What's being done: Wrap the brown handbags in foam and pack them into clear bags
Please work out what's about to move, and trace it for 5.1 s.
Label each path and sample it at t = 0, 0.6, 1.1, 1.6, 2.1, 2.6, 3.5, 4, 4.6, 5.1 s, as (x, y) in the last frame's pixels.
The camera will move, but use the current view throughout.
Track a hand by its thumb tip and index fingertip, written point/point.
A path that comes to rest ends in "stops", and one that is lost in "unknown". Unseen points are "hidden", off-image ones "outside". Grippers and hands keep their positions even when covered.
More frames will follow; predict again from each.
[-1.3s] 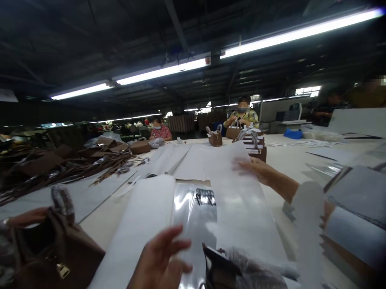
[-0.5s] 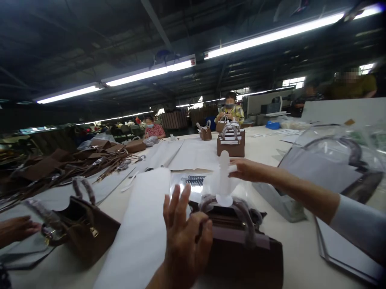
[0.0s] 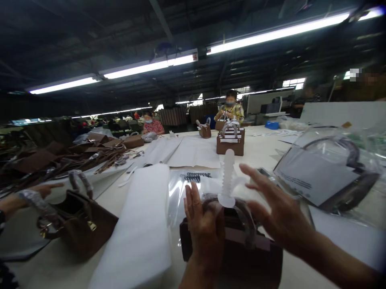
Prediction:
brown handbag: (235, 250) (230, 231) (226, 219) (226, 247) (220, 240) stops
white foam sheet: (218, 191) (223, 233) (226, 197) (219, 221) (221, 216) (229, 225) (231, 230) (229, 229) (226, 228) (225, 228)
piece of clear tape: hidden hidden hidden hidden hidden hidden hidden (284, 188) (299, 206) (261, 256)
left hand: (217, 206)/(219, 200) outside (211, 275)/(216, 275) (218, 247)/(220, 244) (223, 178)/(211, 166) (246, 254)/(252, 237) (249, 269)/(260, 253) unknown
right hand: (239, 193)/(236, 166) (231, 176)/(232, 177) (224, 168)/(226, 169) (232, 194)/(229, 190) outside/(232, 258) outside/(248, 269) (264, 282)/(261, 226) (283, 178)/(285, 183) (300, 202)/(306, 210) (262, 247)/(271, 262)

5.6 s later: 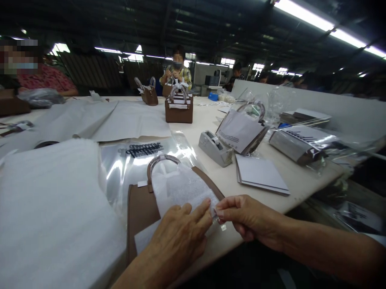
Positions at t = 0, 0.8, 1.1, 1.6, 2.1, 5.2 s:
white foam sheet: (181, 193) (181, 193) (179, 194) (182, 192) (178, 196) (184, 207)
left hand: (200, 236)/(212, 217) (204, 237)/(218, 224) (207, 245)/(218, 236) (151, 177)/(165, 173) (153, 186)/(152, 184) (146, 265)/(158, 255)
right hand: (218, 215)/(218, 211) (208, 187)/(197, 176) (192, 195)/(181, 176) (179, 198)/(171, 185) unknown

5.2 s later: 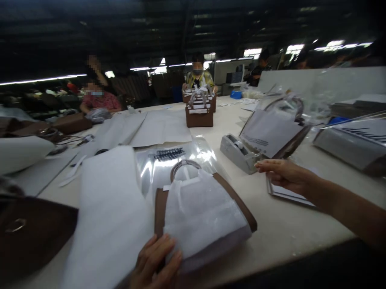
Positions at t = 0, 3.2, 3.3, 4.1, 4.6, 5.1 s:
brown handbag: (202, 215) hidden (308, 176) (279, 172) (261, 170) (261, 170)
white foam sheet: (204, 217) hidden (301, 178) (296, 184) (292, 189) (292, 189)
clear plastic bag with logo: (175, 165) (175, 165) (180, 185) (184, 181) (186, 178) (187, 179)
left hand: (169, 268)/(180, 260) (172, 250)/(176, 232) (185, 222)/(188, 214) (187, 212)/(189, 218) (184, 201)/(180, 190) (166, 199)/(164, 190)

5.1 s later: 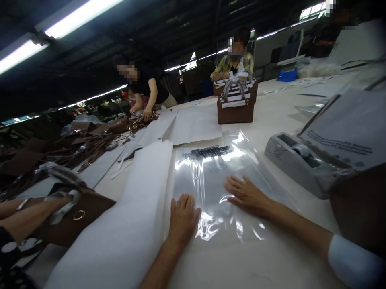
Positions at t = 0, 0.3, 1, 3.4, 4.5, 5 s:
brown handbag: (363, 205) (363, 205) (363, 205) (363, 205) (363, 205) outside
clear plastic bag with logo: (220, 189) (221, 190) (220, 194) (215, 207) (223, 211) (226, 224)
left hand: (196, 209)/(193, 198) (199, 211)/(201, 211) (213, 207)/(213, 212) unknown
right hand: (229, 198)/(224, 186) (233, 193)/(231, 195) (236, 219)/(233, 211) (203, 174)/(206, 160) unknown

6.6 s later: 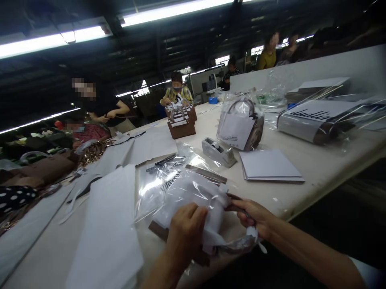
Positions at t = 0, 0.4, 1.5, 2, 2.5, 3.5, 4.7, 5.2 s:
brown handbag: (190, 210) (190, 194) (176, 184) stops
white foam sheet: (190, 205) (190, 189) (173, 181) stops
clear plastic bag with logo: (181, 193) (182, 193) hidden hidden (174, 181) (170, 180) (172, 187) (171, 181)
white cardboard sheet: (268, 165) (268, 165) (262, 158) (261, 139) (225, 213) (196, 200) (170, 182) (166, 180)
left hand: (207, 216)/(211, 218) (164, 228)/(161, 223) unknown
right hand: (229, 202)/(225, 201) (222, 193)/(221, 192) (273, 176)/(266, 166) (287, 148)/(279, 141) (266, 248)/(252, 246) (235, 205)/(218, 199) (199, 192)/(194, 187) (264, 174)/(258, 167)

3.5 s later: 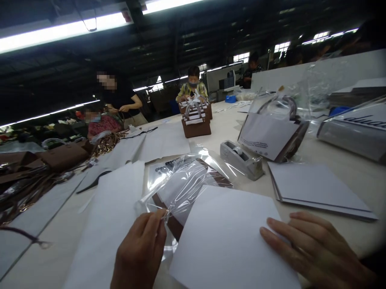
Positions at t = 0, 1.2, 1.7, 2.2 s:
white foam sheet: (184, 186) (184, 186) (184, 186) (198, 201)
white cardboard sheet: (232, 241) (184, 191) (179, 186) (177, 181)
white cardboard sheet: (317, 189) (317, 189) (310, 179) hidden
left hand: (164, 226)/(168, 215) (194, 225)/(193, 209) unknown
right hand: (300, 264)/(267, 245) (225, 216)/(218, 207) (310, 198)/(298, 185) unknown

